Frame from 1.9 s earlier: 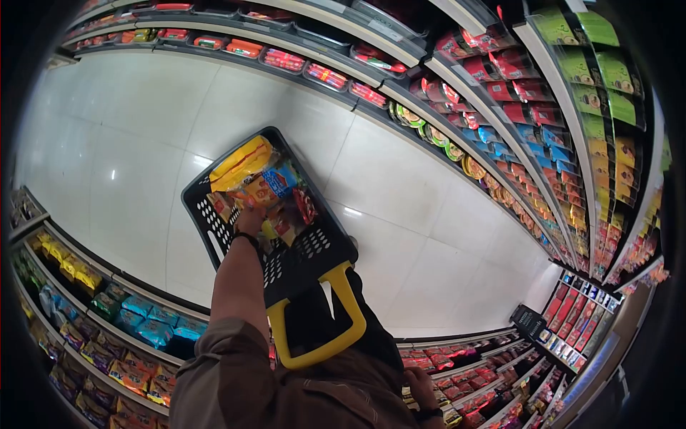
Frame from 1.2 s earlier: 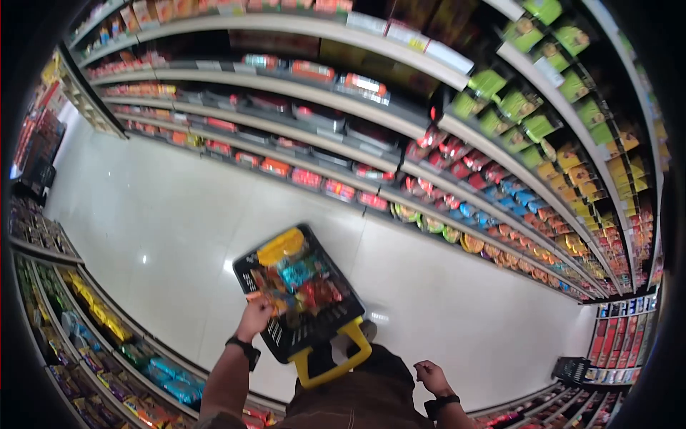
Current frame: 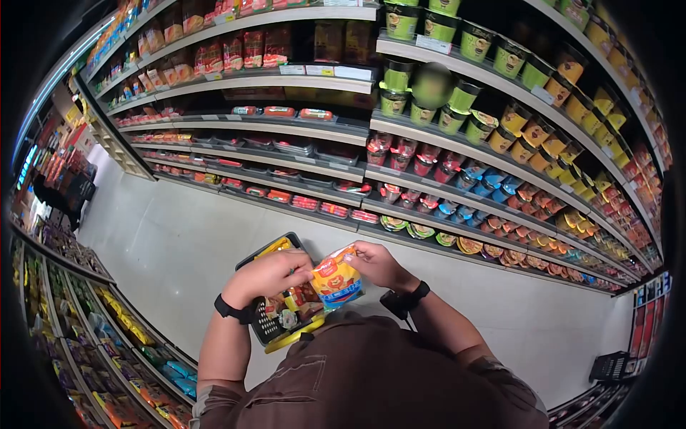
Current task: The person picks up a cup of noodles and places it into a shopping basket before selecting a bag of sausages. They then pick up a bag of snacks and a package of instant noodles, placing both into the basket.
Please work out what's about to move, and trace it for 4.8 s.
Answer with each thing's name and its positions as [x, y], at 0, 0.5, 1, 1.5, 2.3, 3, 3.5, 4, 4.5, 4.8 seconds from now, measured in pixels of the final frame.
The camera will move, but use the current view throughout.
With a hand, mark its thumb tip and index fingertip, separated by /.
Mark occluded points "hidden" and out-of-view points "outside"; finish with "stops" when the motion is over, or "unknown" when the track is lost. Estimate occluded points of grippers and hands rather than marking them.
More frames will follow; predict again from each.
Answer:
black shopping basket with yellow handle: [277, 300] [277, 300] [277, 300] [277, 300] [287, 286] [268, 286] [247, 273] [203, 255] [185, 246] [180, 243]
orange and blue sausage bag: [336, 279] [353, 286] [357, 281] [351, 281] [417, 222] [406, 226] [372, 211] [285, 200] [236, 200] [224, 190]
left hand: [310, 278]/[304, 275] [327, 281]/[325, 278] [343, 272]/[342, 266] [324, 265]/[326, 265] [289, 330]/[290, 349] [284, 310]/[284, 322] [247, 291]/[249, 302] [197, 259]/[203, 271] [175, 243]/[182, 254] [170, 239]/[175, 251]
right hand: [348, 260]/[341, 260] [364, 268]/[358, 266] [368, 265]/[363, 260] [360, 291]/[352, 275] [420, 231]/[419, 225] [411, 233]/[409, 225] [376, 217]/[376, 209] [286, 206]/[289, 199] [235, 207]/[240, 199] [223, 196]/[227, 189]

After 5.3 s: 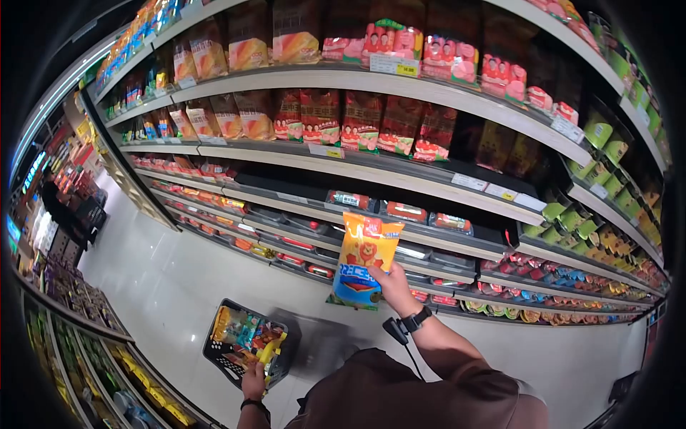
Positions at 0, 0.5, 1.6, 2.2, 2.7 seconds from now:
black shopping basket with yellow handle: [247, 342] [235, 332] [152, 300] [144, 285] [138, 273]
orange and blue sausage bag: [364, 261] [343, 232] [194, 235] [179, 222] [171, 202]
left hand: [259, 365]/[258, 366] [260, 363]/[251, 369] [170, 306]/[168, 315] [153, 293]/[151, 301] [146, 289]/[144, 296]
right hand: [369, 269]/[366, 258] [346, 242]/[345, 233] [193, 239]/[197, 231] [181, 219]/[183, 220] [173, 200]/[174, 200]

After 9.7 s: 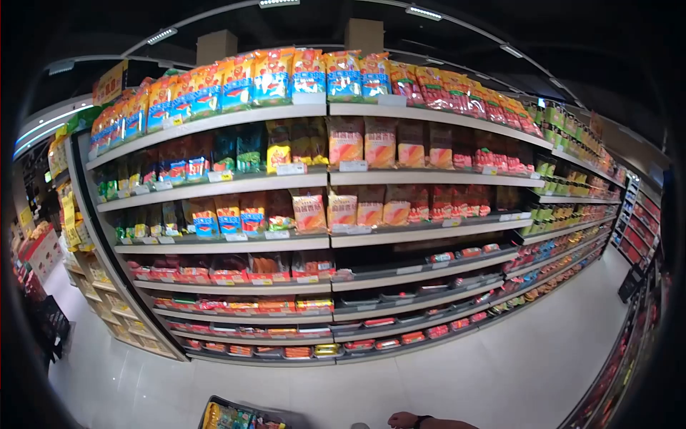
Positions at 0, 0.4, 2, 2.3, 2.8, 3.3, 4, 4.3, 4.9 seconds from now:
black shopping basket with yellow handle: [249, 420] [254, 425] outside outside outside [373, 408] [370, 408] [370, 408] [359, 412]
left hand: [275, 426]/[267, 428] [277, 427]/outside outside outside outside outside outside outside outside
right hand: [388, 422]/[388, 424] outside [462, 414]/[461, 417] [463, 412]/[461, 415] [474, 415]/[471, 418] [482, 418]/[479, 421] [487, 415]/[484, 417] stops

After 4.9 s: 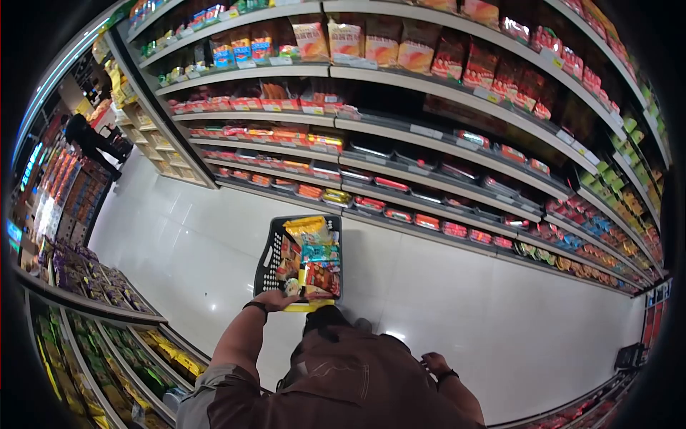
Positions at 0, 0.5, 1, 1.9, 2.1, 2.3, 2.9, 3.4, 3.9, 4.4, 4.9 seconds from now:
black shopping basket with yellow handle: [300, 261] [296, 268] [289, 280] [262, 298] [260, 296] [255, 292] [205, 272] [172, 260] [170, 256] [171, 245] [186, 244]
left hand: [295, 298]/[287, 300] [299, 310]/[287, 327] [306, 315]/[302, 324] [293, 319]/[288, 327] [290, 317]/[284, 327] [282, 312]/[278, 323] [229, 279]/[227, 289] [195, 261]/[195, 270] [188, 247]/[190, 251] [190, 253]/[189, 257] [194, 281]/[188, 289]
right hand: [423, 356]/[421, 357] [425, 352]/[424, 352] [426, 350]/[424, 350] [414, 347]/[413, 348] [411, 345]/[408, 347] [403, 343]/[401, 345] [392, 337]/[393, 339] [310, 306]/[315, 308] [321, 323]/[326, 327] [304, 274]/[309, 278] [301, 251]/[306, 256]

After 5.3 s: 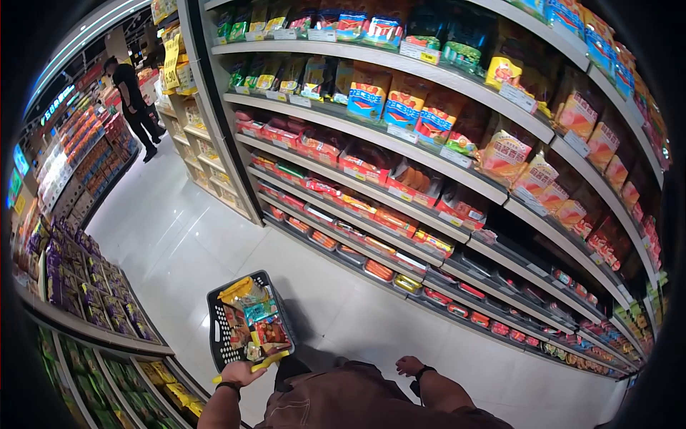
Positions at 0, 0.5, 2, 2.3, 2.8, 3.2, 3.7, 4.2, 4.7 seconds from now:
black shopping basket with yellow handle: [251, 322] [221, 270] [208, 223] [200, 219] [199, 222] [201, 219] [212, 217] [220, 221] [218, 218]
yellow snack bag: [237, 291] [237, 291] [237, 291] [237, 291] [237, 291] [237, 291] [237, 291] [229, 216] [222, 215]
left hand: [266, 371]/[250, 372] [236, 306]/[229, 303] [207, 260]/[203, 261] [183, 242]/[186, 247] [172, 240]/[173, 245] [181, 226]/[181, 229] [207, 215]/[207, 216] [221, 219]/[222, 218] [218, 215]/[217, 218]
right hand: [395, 364]/[396, 365] [353, 348]/[355, 351] [270, 266]/[273, 271] [220, 238]/[224, 238] [207, 251]/[209, 253] stops

